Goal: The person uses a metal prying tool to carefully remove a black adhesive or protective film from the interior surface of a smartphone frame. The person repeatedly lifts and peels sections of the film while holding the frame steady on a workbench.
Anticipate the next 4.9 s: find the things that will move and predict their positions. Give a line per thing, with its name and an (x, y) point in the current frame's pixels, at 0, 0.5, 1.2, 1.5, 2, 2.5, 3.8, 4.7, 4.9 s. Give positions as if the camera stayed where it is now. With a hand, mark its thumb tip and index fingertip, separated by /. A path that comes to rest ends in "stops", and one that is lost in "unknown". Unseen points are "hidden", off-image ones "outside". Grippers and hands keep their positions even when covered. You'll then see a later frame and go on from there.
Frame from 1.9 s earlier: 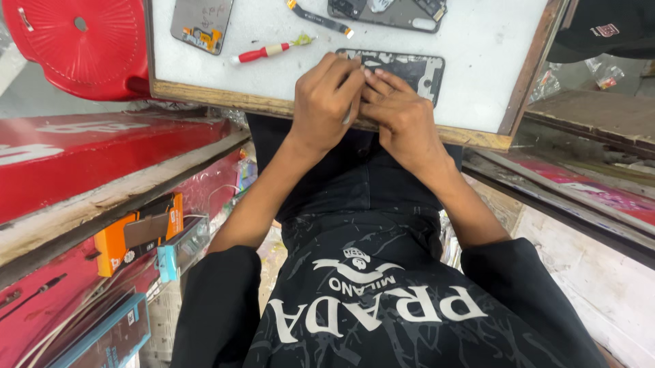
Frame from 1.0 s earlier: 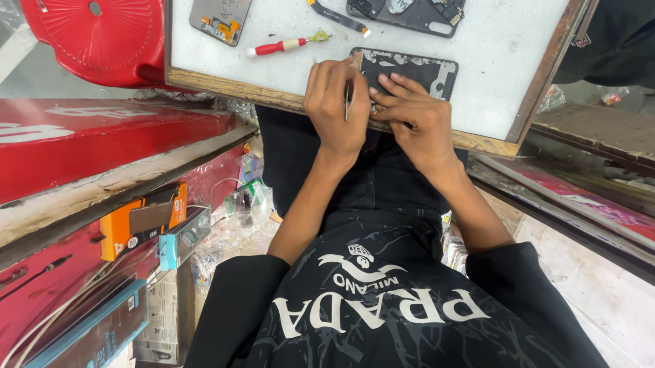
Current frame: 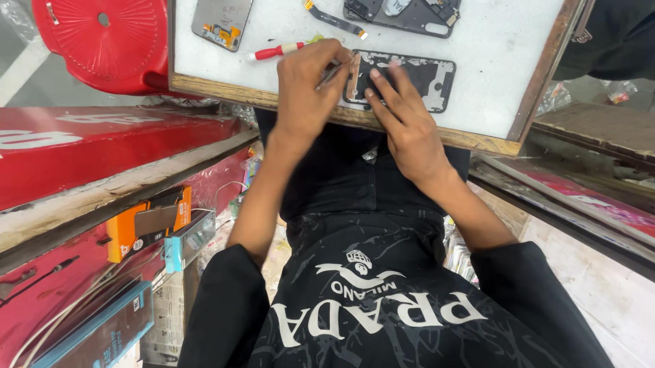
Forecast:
thin metal prying tool: (330, 76) (329, 56) (331, 76) (319, 72) (312, 100) (318, 103) (320, 67) (334, 62) (326, 70)
left hand: (345, 62)/(341, 58) (352, 52)/(346, 48) (349, 56)/(346, 57) (338, 57)/(340, 56) (339, 74)/(334, 72) (339, 78)/(334, 79) (344, 57)/(340, 48) (353, 61)/(354, 50) (347, 63)/(348, 55)
right hand: (389, 111)/(368, 90) (415, 113)/(394, 90) (411, 106)/(390, 89) (416, 114)/(387, 93) (372, 54)/(370, 39) (359, 50)/(357, 42) (377, 108)/(377, 86) (402, 103)/(375, 86) (402, 105)/(376, 88)

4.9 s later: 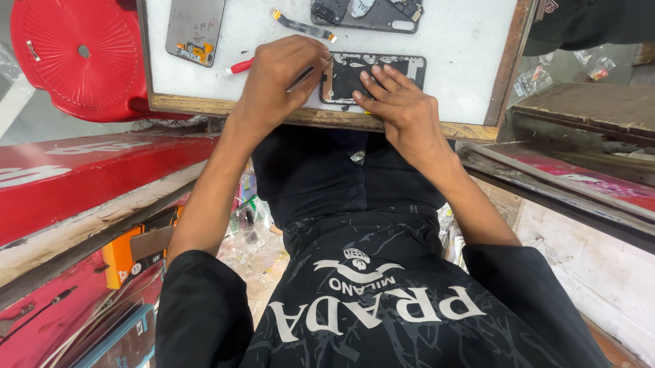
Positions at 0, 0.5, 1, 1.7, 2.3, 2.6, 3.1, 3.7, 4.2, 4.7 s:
thin metal prying tool: (303, 79) (340, 72) (355, 73) (377, 71) (399, 54) (396, 56) (395, 58) (395, 57) (395, 68) (396, 66)
left hand: (322, 70)/(322, 63) (356, 67)/(355, 56) (371, 73)/(370, 62) (392, 69)/(389, 61) (417, 56)/(409, 56) (416, 64)/(408, 58) (419, 62)/(410, 59) (421, 61)/(412, 56) (415, 61)/(412, 55) (414, 64)/(410, 57)
right hand: (382, 105)/(355, 91) (388, 113)/(357, 92) (386, 110)/(356, 94) (391, 114)/(364, 102) (389, 112)/(361, 101) (390, 112)/(359, 99) (389, 112)/(360, 98) (388, 111)/(361, 98) (388, 112)/(368, 104) (389, 113)/(370, 104)

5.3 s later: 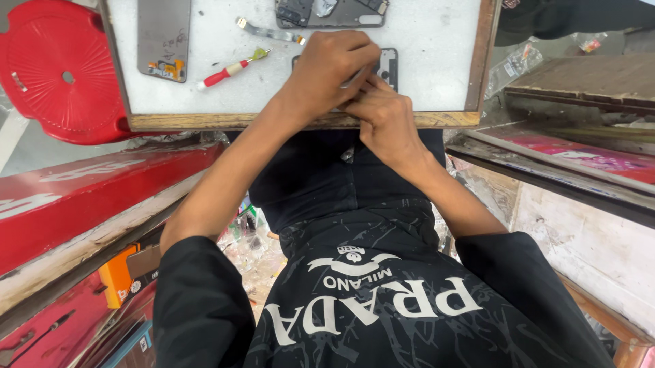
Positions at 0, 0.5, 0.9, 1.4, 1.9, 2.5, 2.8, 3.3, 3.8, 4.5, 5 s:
thin metal prying tool: (354, 78) (337, 73) (339, 71) (346, 70) (326, 76) (293, 72) (374, 51) (277, 66) (281, 83) (274, 89) (344, 58)
left hand: (369, 66)/(366, 63) (354, 61)/(346, 59) (354, 63)/(346, 60) (357, 72)/(348, 62) (342, 73)/(334, 67) (308, 69)/(305, 66) (378, 52)/(367, 51) (288, 61)/(283, 57) (312, 86)/(311, 83) (284, 77)/(282, 70) (356, 58)/(350, 51)
right hand: (368, 108)/(341, 102) (368, 108)/(338, 100) (368, 108)/(338, 101) (370, 110)/(337, 101) (369, 107)/(333, 95) (366, 113)/(332, 100) (366, 110)/(336, 101) (363, 104)/(333, 94) (329, 86)/(327, 82) (359, 99)/(346, 81) (379, 98)/(351, 80)

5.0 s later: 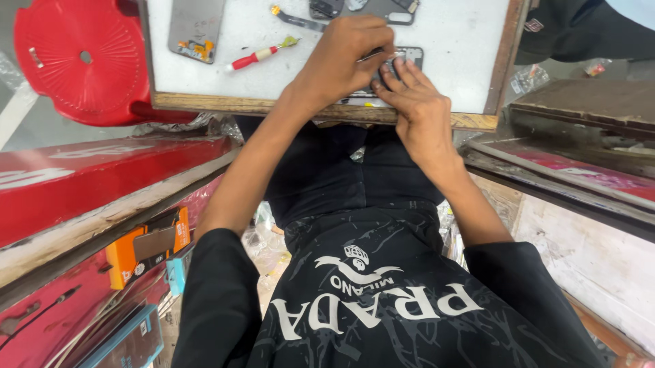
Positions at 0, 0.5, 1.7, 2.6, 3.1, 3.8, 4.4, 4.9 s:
thin metal prying tool: (372, 55) (366, 58) (390, 69) (384, 65) (389, 79) (391, 63) (394, 68) (399, 63)
left hand: (384, 56)/(379, 49) (384, 59)/(379, 51) (406, 62)/(402, 54) (404, 63)/(403, 57) (408, 71)/(405, 61) stops
right hand: (401, 98)/(375, 78) (401, 100)/(376, 84) (401, 100)/(378, 95) (393, 109)/(373, 94) (399, 109)/(380, 102) (396, 105)/(374, 93) (400, 112)/(380, 96) (400, 110)/(380, 95)

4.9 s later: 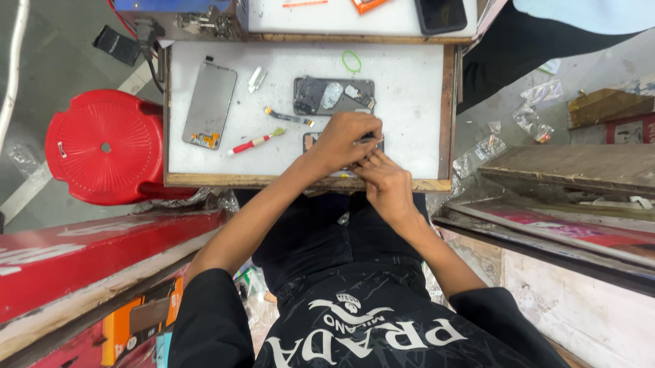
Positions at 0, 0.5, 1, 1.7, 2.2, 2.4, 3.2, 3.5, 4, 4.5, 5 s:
thin metal prying tool: (366, 140) (364, 146) (364, 141) (348, 153) (290, 167) (289, 166) (295, 170) (293, 149) (317, 149) (321, 150) (314, 149)
left hand: (375, 144)/(374, 137) (375, 147)/(373, 138) (374, 142)/(370, 137) (366, 160)/(367, 155) (299, 152)/(295, 149) (298, 152)/(295, 151) (302, 154)/(301, 150) (306, 147)/(305, 139) (332, 150)/(329, 142) stops
right hand: (373, 175)/(355, 164) (373, 175)/(356, 166) (372, 176)/(351, 165) (379, 156)/(374, 152) (335, 173)/(334, 162) (332, 173)/(328, 155) (338, 174)/(327, 159) (350, 171)/(325, 160) (358, 180)/(329, 159) stops

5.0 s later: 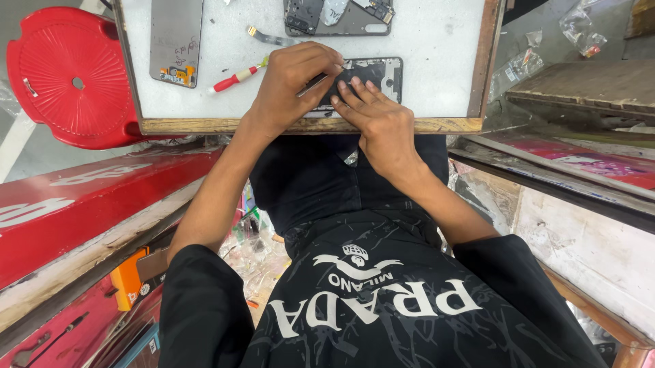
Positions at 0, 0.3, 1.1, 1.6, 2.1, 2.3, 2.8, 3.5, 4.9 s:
thin metal prying tool: (313, 84) (323, 89) (332, 53) (353, 71) (363, 67) (364, 65) (365, 71) (356, 85) (322, 84)
left hand: (335, 78)/(334, 68) (341, 80)/(340, 71) (355, 57)/(351, 51) (376, 61)/(372, 52) (384, 61)/(378, 53) (384, 61)/(378, 55) (386, 64)/(382, 56) (375, 74)/(376, 63) (344, 74)/(342, 67)
right hand: (364, 120)/(335, 96) (364, 117)/(333, 97) (370, 114)/(342, 99) (383, 90)/(417, 36) (418, 86)/(422, 35) (421, 86)/(424, 33) (385, 104)/(405, 44) (383, 110)/(395, 55) (384, 113)/(390, 55)

